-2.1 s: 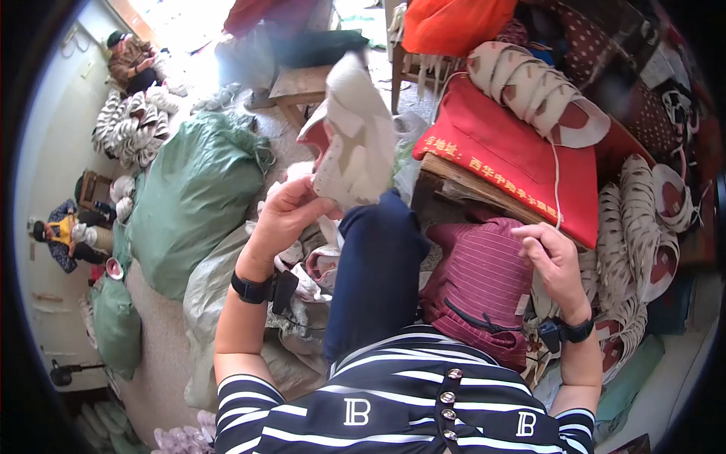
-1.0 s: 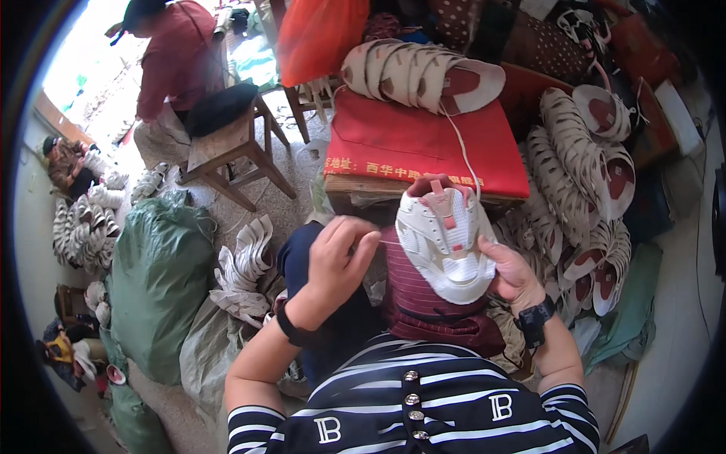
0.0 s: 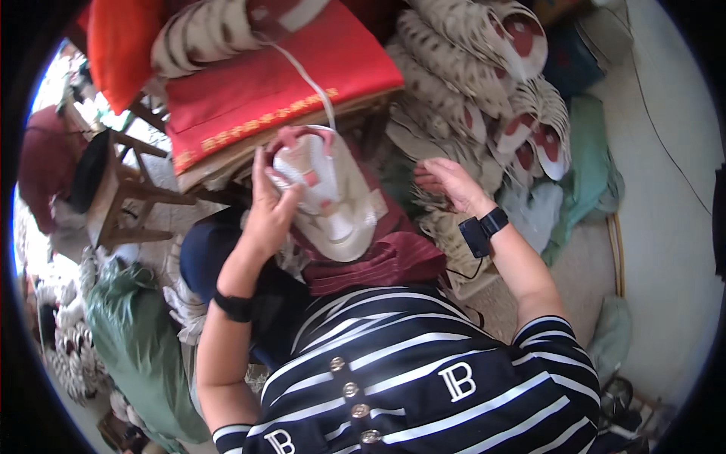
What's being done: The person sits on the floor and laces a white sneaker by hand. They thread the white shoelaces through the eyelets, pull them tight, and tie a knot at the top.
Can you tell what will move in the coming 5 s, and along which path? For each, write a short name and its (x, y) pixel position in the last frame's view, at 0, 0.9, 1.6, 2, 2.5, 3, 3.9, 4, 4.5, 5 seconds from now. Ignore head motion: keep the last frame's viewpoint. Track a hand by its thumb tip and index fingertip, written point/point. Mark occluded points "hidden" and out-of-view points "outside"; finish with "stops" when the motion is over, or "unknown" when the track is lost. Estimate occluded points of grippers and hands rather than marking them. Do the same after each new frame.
flat white shoelace: hidden (450, 204) (363, 187) (358, 217) (331, 193) (338, 197) (332, 199) (332, 200) (332, 199) (329, 210)
left hand: (298, 186)/(263, 146) (292, 199)/(266, 156) (302, 243)/(310, 246) (343, 232)/(352, 239) (314, 207)/(319, 202) (322, 209)/(329, 198) (321, 211)/(320, 201) (323, 210)/(322, 199) (327, 209)/(326, 200) (329, 219)/(325, 207)
right hand: (428, 164)/(418, 169) (454, 204)/(459, 210) (422, 124)/(423, 125) (364, 187)/(342, 172) (350, 191)/(348, 187) (352, 197)/(353, 190) (347, 200)/(344, 194) (350, 202)/(347, 197) (342, 196)/(341, 188) (336, 206)/(337, 196)

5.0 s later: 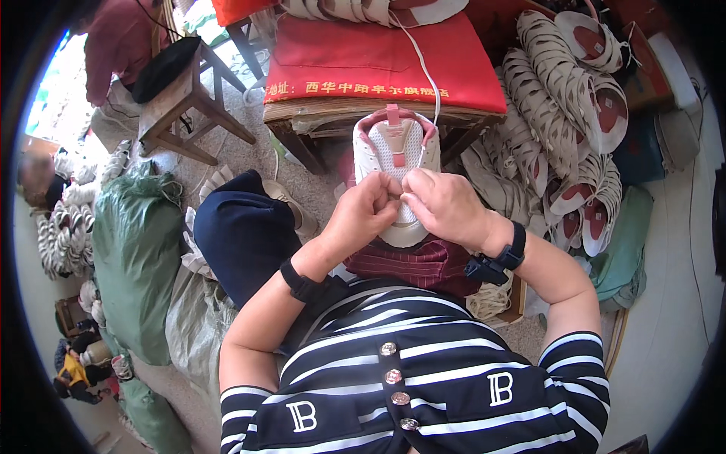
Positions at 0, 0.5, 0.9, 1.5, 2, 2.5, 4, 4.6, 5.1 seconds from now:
flat white shoelace: (400, 196) (402, 191) (408, 188) (348, 172) (337, 180) (427, 150) (394, 190) (361, 190) (386, 193)
left hand: (396, 205)/(396, 192) (396, 201)/(393, 186) (393, 199)/(391, 187) (192, 142)/(190, 141) (163, 160)/(166, 156) (428, 176)/(430, 182) (341, 169)/(354, 157) (159, 169)/(163, 158) (129, 201)/(132, 199)
right hand: (410, 194)/(415, 186) (408, 187)/(413, 180) (411, 193)/(408, 182) (412, 191)/(408, 183) (434, 191)/(436, 190) (401, 78)/(401, 80) (448, 115)/(443, 118) (453, 210)/(452, 214) (546, 218)/(547, 220)

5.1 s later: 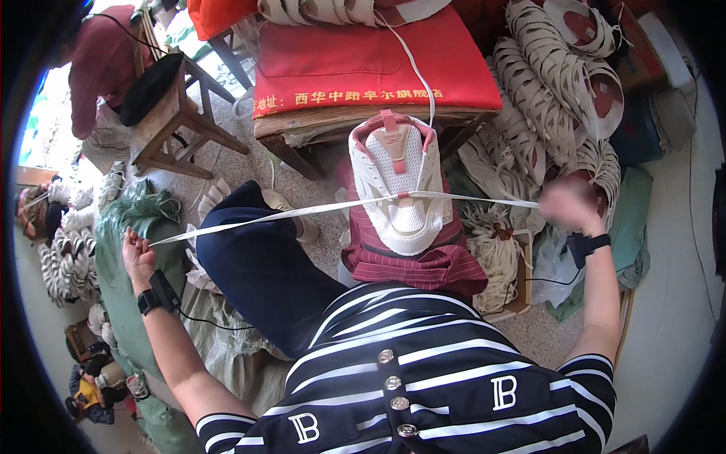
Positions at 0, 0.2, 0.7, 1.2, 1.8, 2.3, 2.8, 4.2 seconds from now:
flat white shoelace: (380, 199) (374, 198) (408, 193) (409, 193) (417, 103) (412, 53) (416, 66) (399, 198)
left hand: (123, 232)/(126, 230) (116, 241)/(121, 243) (140, 188)/(144, 177) (349, 183)/(355, 182) (449, 175)/(451, 177) (456, 187)/(459, 193) (447, 168)/(454, 172) (375, 206)/(374, 218)
right hand: (542, 205)/(544, 207) (551, 182)/(547, 180) (554, 153)/(549, 151) (452, 141)/(440, 130) (422, 65)/(410, 60) (408, 55)/(399, 56) (410, 66)/(399, 67) (427, 194)/(430, 196)

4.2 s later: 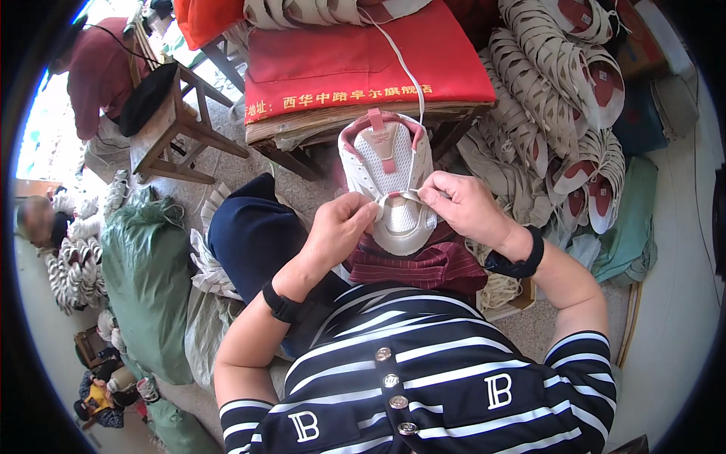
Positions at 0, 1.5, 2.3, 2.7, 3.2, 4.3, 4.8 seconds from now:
white and pink sneaker upper: (389, 183) (392, 183) (390, 182) (380, 189) (380, 189) (393, 184) (397, 222)
flat white shoelace: (397, 196) (390, 187) (383, 196) (368, 203) (372, 196) (366, 168) (403, 51)
left hand: (373, 204)/(372, 216) (372, 191)/(368, 187) (384, 181)/(376, 183) (363, 152)/(372, 152) (342, 128)/(356, 125) (320, 91)/(363, 121) (266, 89)/(359, 122)
right hand: (425, 192)/(429, 194) (418, 186)/(419, 174) (403, 184)/(399, 172) (398, 160)/(391, 160) (380, 134)/(375, 131) (384, 205)/(388, 193) (388, 233)/(388, 228)

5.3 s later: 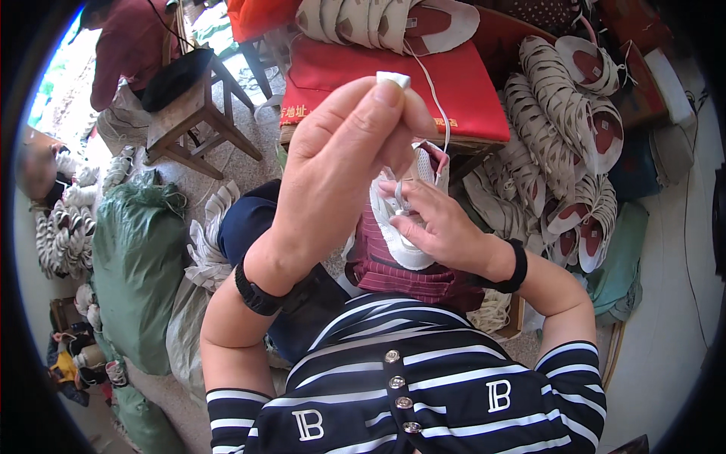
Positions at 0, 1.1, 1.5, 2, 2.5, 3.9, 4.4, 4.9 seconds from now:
flat white shoelace: (398, 187) (408, 205) (407, 206) (415, 210) (405, 212) (406, 192) (425, 180) (522, 141)
left hand: (382, 86)/(414, 125) (159, 183)/(158, 182) (210, 165)/(221, 157) (383, 201)/(390, 215) (382, 210)/(381, 224) (426, 184)/(428, 182) (378, 199)/(374, 197) (384, 184)/(382, 177)
right hand: (402, 211)/(388, 189) (611, 170)/(609, 164) (551, 179)/(546, 175) (438, 207)/(441, 213) (432, 210)/(435, 202) (423, 202)/(426, 201) (512, 105)/(474, 140) unknown

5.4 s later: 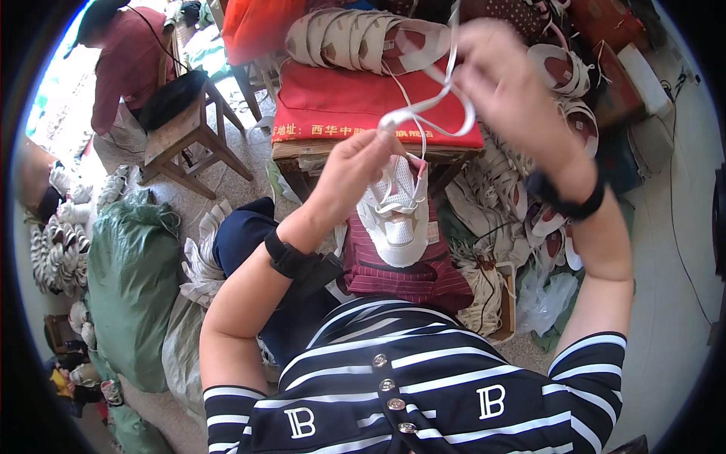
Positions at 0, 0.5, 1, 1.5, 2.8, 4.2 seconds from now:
flat white shoelace: (417, 113) (382, 183) (386, 196) (385, 202) (376, 157) (377, 155)
left hand: (391, 138)/(406, 155) (372, 205)/(372, 202) (371, 219)/(373, 207) (370, 217)/(362, 214) (360, 134)/(368, 155) (343, 130)/(345, 155)
right hand: (462, 77)/(455, 66) (409, 215)/(415, 204) (417, 205)/(416, 195) (415, 195)/(413, 193) (386, 219)/(384, 212) (416, 207)/(417, 197)

